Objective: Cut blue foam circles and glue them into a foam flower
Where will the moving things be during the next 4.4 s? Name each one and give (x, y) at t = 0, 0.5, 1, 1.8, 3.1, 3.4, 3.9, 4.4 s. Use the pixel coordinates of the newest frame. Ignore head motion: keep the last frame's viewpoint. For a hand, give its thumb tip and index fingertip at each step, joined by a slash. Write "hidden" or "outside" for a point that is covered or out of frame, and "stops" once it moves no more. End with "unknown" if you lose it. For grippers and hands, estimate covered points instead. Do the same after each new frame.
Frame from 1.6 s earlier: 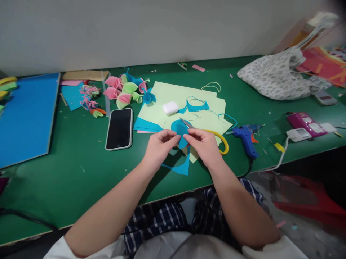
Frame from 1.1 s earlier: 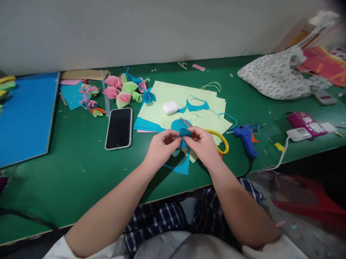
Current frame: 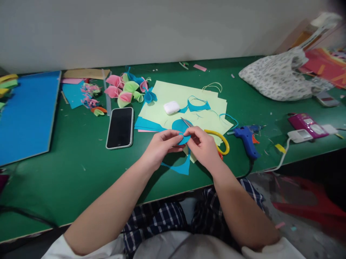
folded blue foam petal: (184, 140) (182, 133) (181, 134) (182, 135) (183, 134) (183, 134) (180, 135) (184, 133)
left hand: (185, 136)/(182, 136) (183, 137)/(181, 126) (182, 137)/(181, 128) (184, 137)/(182, 135) (182, 134)/(178, 133) (182, 134)/(178, 133) (181, 134)/(179, 128) (185, 138)/(183, 132)
right hand: (189, 139)/(184, 137) (185, 136)/(184, 131) (185, 136)/(183, 132) (187, 133)/(185, 134) (185, 134)/(186, 134) (185, 134)/(186, 131) (190, 139)/(179, 136) (185, 134)/(187, 132)

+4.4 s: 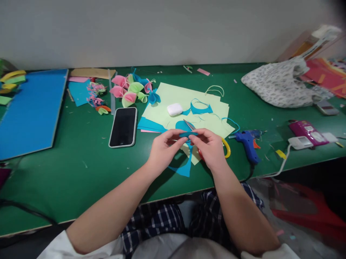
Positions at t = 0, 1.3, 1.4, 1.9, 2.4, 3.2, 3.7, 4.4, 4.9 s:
left hand: (188, 139)/(186, 134) (185, 139)/(180, 123) (185, 138)/(179, 123) (185, 140)/(181, 124) (184, 141)/(176, 118) (184, 138)/(183, 129) (178, 136)/(182, 133) (181, 137)/(182, 138) (180, 138)/(182, 139)

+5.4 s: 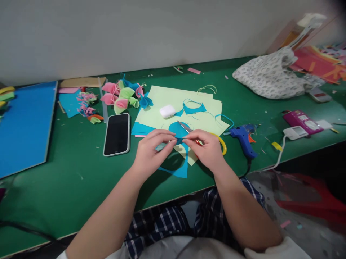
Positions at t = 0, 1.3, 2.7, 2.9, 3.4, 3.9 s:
left hand: (175, 142)/(176, 143) (176, 143)/(171, 136) (175, 141)/(168, 134) stops

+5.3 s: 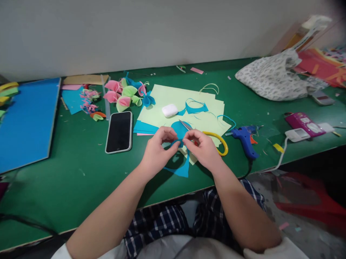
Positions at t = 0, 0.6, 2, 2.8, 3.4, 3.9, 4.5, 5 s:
folded blue foam petal: (180, 143) (182, 131) stops
left hand: (180, 143)/(175, 137) (176, 137)/(172, 126) (180, 144)/(171, 123) (177, 150)/(170, 125) (176, 152)/(168, 128) (175, 151)/(166, 128) (162, 138)/(157, 116) (177, 152)/(169, 125)
right hand: (184, 140)/(185, 141) (192, 133)/(191, 136) (194, 134)/(191, 136) (193, 135)/(190, 134) (194, 135)/(191, 133) (194, 134)/(191, 134) (192, 137)/(188, 137) (191, 136)/(187, 138)

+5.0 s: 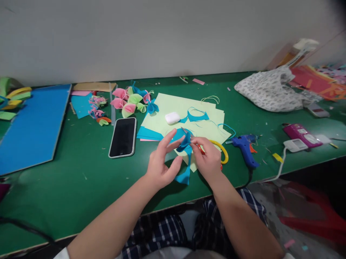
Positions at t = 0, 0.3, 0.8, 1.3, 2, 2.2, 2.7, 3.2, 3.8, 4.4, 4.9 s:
folded blue foam petal: (185, 140) (184, 139) (182, 142) (181, 143) (182, 146) (183, 145) (183, 141) (186, 140) (174, 138) hidden hidden
left hand: (179, 158)/(174, 132) (174, 152)/(167, 128) (168, 142)/(163, 124) (173, 145)/(176, 131) (179, 146)/(180, 145) (179, 145)/(180, 144) (177, 144)/(179, 137) (180, 154)/(184, 137) (172, 140)/(173, 139) (169, 142)/(174, 134) (167, 138)/(171, 137)
right hand: (193, 143)/(189, 145) (192, 143)/(190, 145) (191, 144)/(188, 146) (191, 143)/(188, 145) (189, 146)/(185, 147) (188, 146)/(186, 146) (191, 144)/(188, 145) (193, 142)/(190, 144) (190, 142)/(189, 139) (183, 148)/(188, 138) (191, 140)/(188, 134)

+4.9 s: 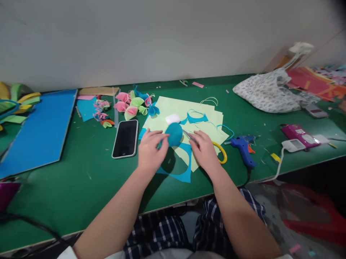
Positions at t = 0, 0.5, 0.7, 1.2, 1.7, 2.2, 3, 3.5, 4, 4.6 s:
blue foam circle: (174, 134) (179, 148) (181, 148) (184, 145) (189, 144) (190, 144) (185, 139) (184, 146) (186, 151) (186, 150)
left hand: (167, 139)/(171, 138) (166, 139)/(170, 142) (169, 142)/(172, 145) (184, 153)/(177, 128) (183, 148)/(180, 134) (187, 152)/(182, 145) (180, 145)/(176, 141) (175, 147)/(177, 145) (184, 150)/(182, 138) (185, 150)/(183, 139)
right hand: (190, 141)/(188, 135) (189, 153)/(182, 139) (186, 155)/(182, 152) (183, 150)/(187, 135) (186, 144)/(187, 135) (192, 139)/(190, 138) (188, 144)/(188, 139) (193, 141)/(190, 140) (196, 137)/(190, 133) (188, 142)/(192, 130)

